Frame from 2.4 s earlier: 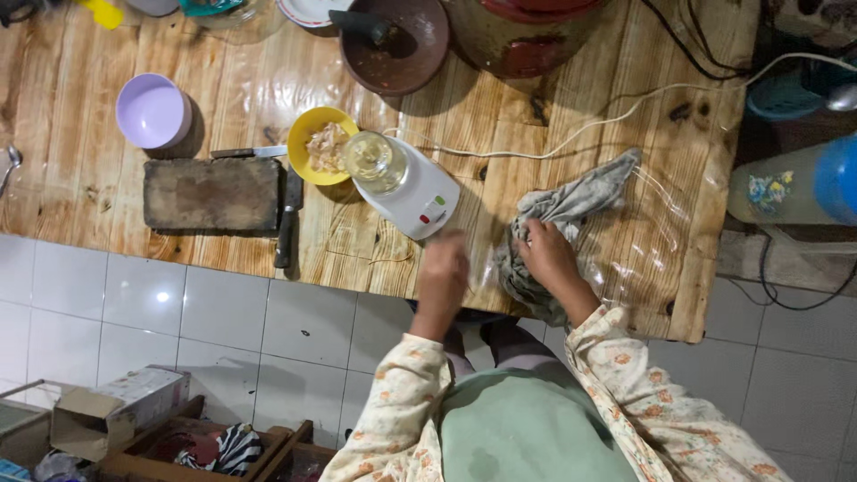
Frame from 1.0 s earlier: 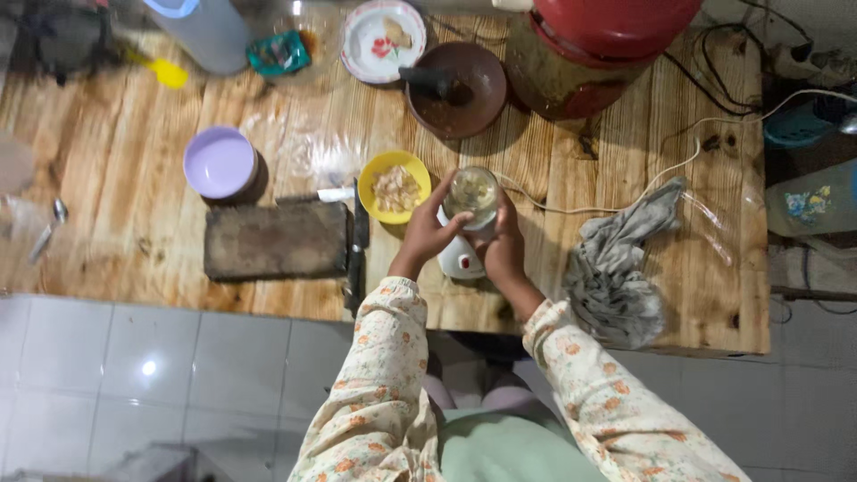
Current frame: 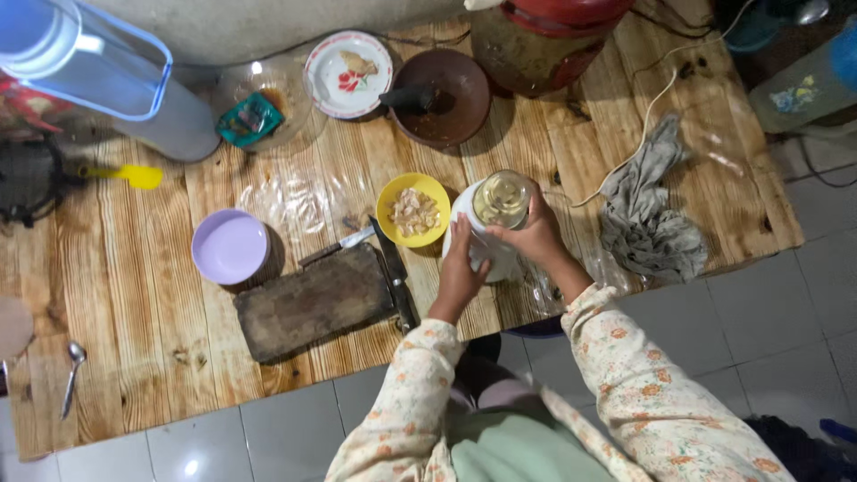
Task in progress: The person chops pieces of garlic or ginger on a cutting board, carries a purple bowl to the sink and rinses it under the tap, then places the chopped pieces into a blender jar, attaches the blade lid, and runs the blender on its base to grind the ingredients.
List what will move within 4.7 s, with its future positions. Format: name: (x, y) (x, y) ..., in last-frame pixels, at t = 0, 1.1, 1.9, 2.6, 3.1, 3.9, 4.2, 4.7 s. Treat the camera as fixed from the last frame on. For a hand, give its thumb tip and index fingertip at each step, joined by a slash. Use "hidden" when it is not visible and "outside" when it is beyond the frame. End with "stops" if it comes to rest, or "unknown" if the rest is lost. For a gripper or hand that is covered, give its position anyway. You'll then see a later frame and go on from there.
clear blender jar with white blade lid: (501, 202) (502, 178) (502, 192) stops
white blender base: (479, 238) (448, 221) (453, 226) stops
left hand: (489, 263)/(461, 214) (431, 259)/(434, 227) (457, 288)/(464, 257) (464, 293)/(468, 252) (462, 288)/(471, 253) (466, 282)/(476, 248) stops
right hand: (486, 229)/(511, 177) (468, 243)/(506, 226) (502, 203)/(517, 168) (503, 201)/(510, 169) (508, 203)/(516, 171) stops

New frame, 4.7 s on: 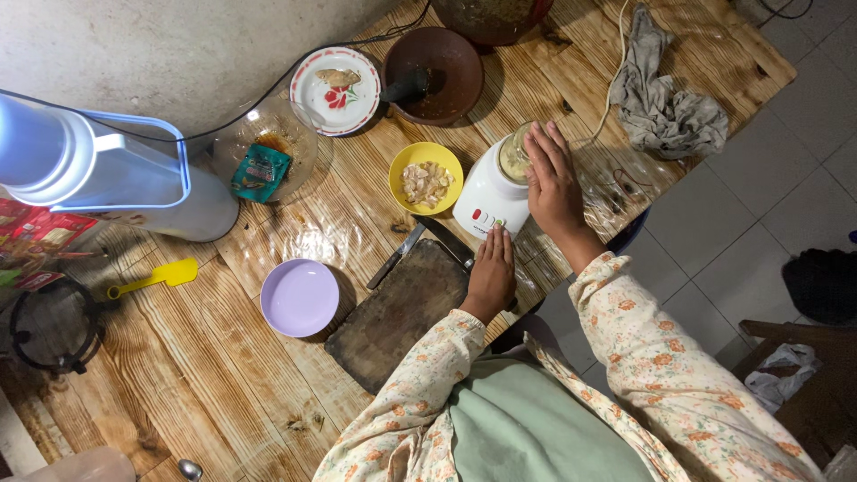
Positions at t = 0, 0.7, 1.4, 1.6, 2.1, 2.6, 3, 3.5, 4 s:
right hand: (528, 167)/(526, 134) (528, 169)/(524, 137) (538, 149)/(530, 124) (532, 155)/(521, 132) (528, 156)/(518, 131) (528, 153)/(517, 129) (525, 153)/(513, 129) stops

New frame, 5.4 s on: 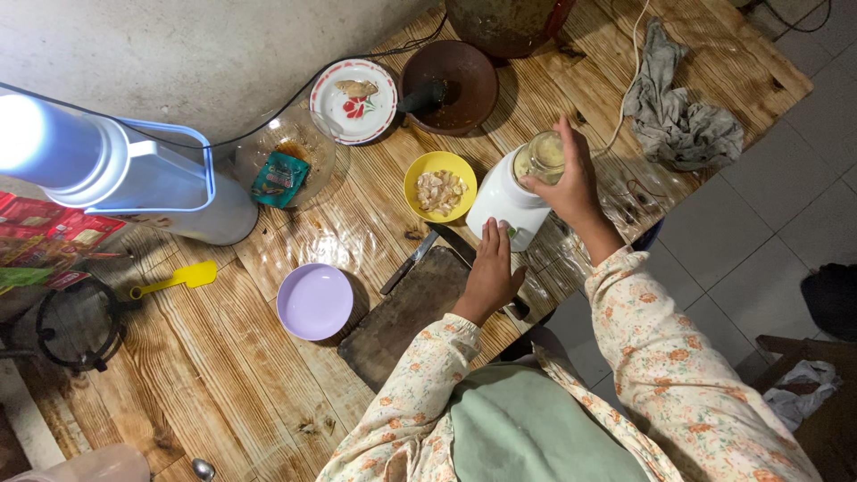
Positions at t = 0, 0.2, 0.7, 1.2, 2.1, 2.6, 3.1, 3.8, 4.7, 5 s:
clear blender jar with white blade lid: (541, 162) (544, 162) (542, 211) (540, 260) (638, 216) (611, 219) (643, 239) (571, 259) (554, 230) (617, 261)
left hand: (524, 271)/(501, 224) (528, 265)/(500, 216) (515, 218)/(490, 173) (493, 285)/(484, 190) (451, 220)/(467, 188) (429, 215)/(500, 185) (461, 223)/(510, 191) (519, 238)/(517, 199) (489, 216)/(495, 177) (482, 229)/(497, 202)
right hand: (523, 182)/(564, 115) (528, 174)/(571, 114) (564, 237)/(611, 142) (557, 317)/(615, 183) (701, 176)/(633, 155) (652, 217)/(628, 185) (677, 248)/(668, 194) (609, 289)/(607, 226) (605, 277)/(634, 185) (636, 265)/(625, 190)

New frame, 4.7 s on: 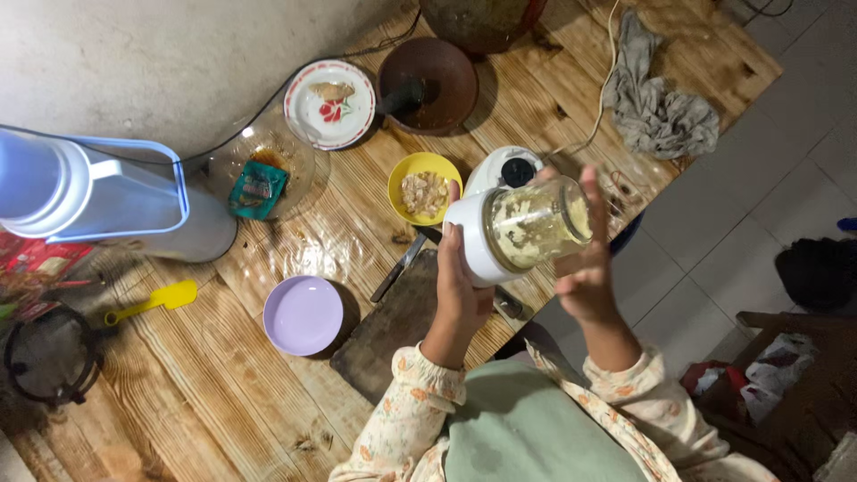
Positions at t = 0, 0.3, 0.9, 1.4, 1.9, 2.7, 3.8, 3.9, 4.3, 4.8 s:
clear blender jar with white blade lid: (517, 229) (581, 253) (574, 265) (573, 197) (557, 176) (547, 176) (529, 184) stops
left hand: (451, 223)/(454, 182) (448, 236)/(462, 205) (451, 228)/(467, 198) (463, 235)/(469, 216) (514, 274)/(509, 248) (515, 278)/(513, 247) (502, 285)/(505, 248) stops
right hand: (569, 273)/(587, 175) (598, 256)/(579, 181) (575, 216)/(617, 151) (588, 188)/(614, 152) (530, 186)/(588, 153) (550, 180)/(589, 129) (551, 166)/(538, 142) stops

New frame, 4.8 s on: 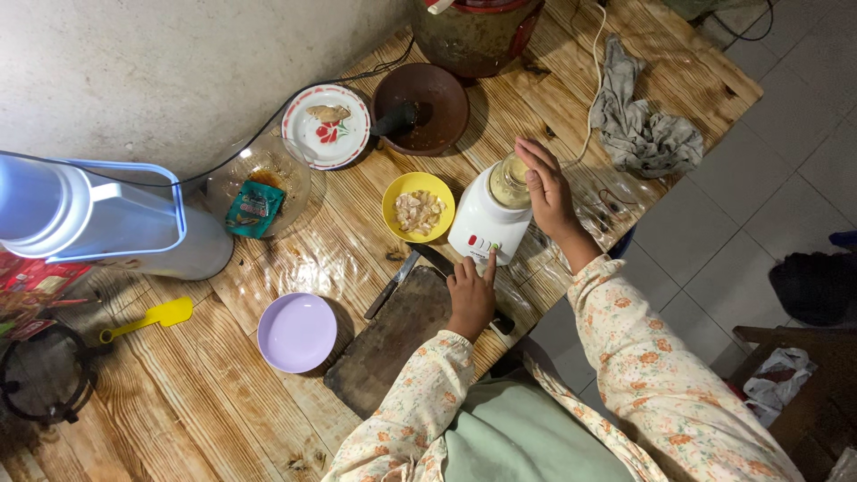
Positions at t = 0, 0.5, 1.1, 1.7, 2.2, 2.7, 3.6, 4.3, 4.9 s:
clear blender jar with white blade lid: (509, 185) (512, 183) (510, 182) (506, 184) (508, 180) (508, 183) (484, 192) (498, 241) (493, 309)
left hand: (488, 287)/(491, 248) (493, 288)/(489, 244) (494, 289)/(494, 250) (491, 286)/(492, 251) (490, 291)/(489, 249) (499, 286)/(477, 238) (507, 207)/(442, 150) (456, 242)/(437, 195) (370, 238)/(421, 194)
right hand: (529, 168)/(517, 146) (531, 167)/(519, 143) (528, 165)/(515, 144) (526, 168)/(513, 145) (526, 166)/(513, 144) (527, 168)/(515, 144) (547, 239)/(536, 221) (516, 274)/(554, 197) (493, 348)/(534, 282)

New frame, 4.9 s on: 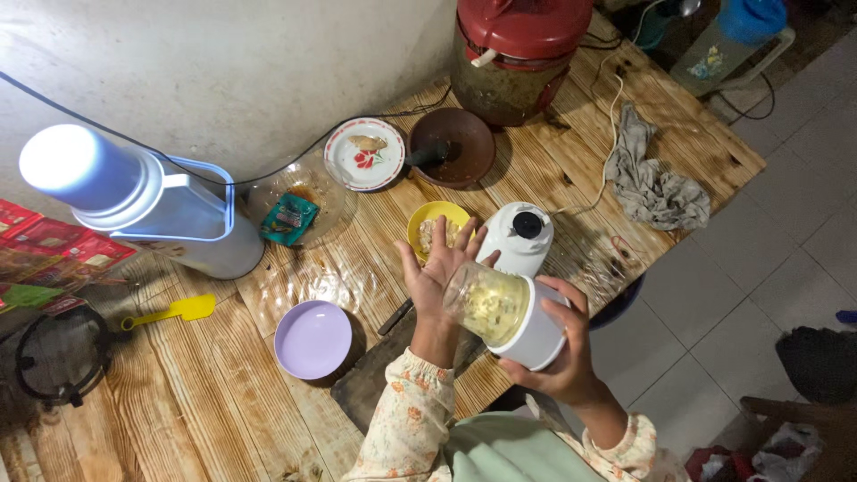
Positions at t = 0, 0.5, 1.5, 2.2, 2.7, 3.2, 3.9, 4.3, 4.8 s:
clear blender jar with white blade lid: (506, 313) (510, 309) (519, 238) (526, 224) (525, 216) (521, 221) (512, 222) (506, 221) (499, 220)
left hand: (394, 241)/(444, 208) (401, 236)/(453, 202) (413, 247)/(419, 219) (491, 299)/(474, 272) (490, 300)/(475, 270) (487, 305)/(473, 272) (481, 320)/(488, 287) (473, 322)/(485, 283) (469, 319)/(482, 284)
right hand: (502, 352)/(547, 290) (502, 358)/(548, 311) (495, 272)/(530, 219) (501, 252)/(545, 210) (495, 246)/(544, 208) (501, 247)/(560, 203) (525, 211)/(521, 184) (519, 211)/(517, 183) (512, 209)/(508, 183)

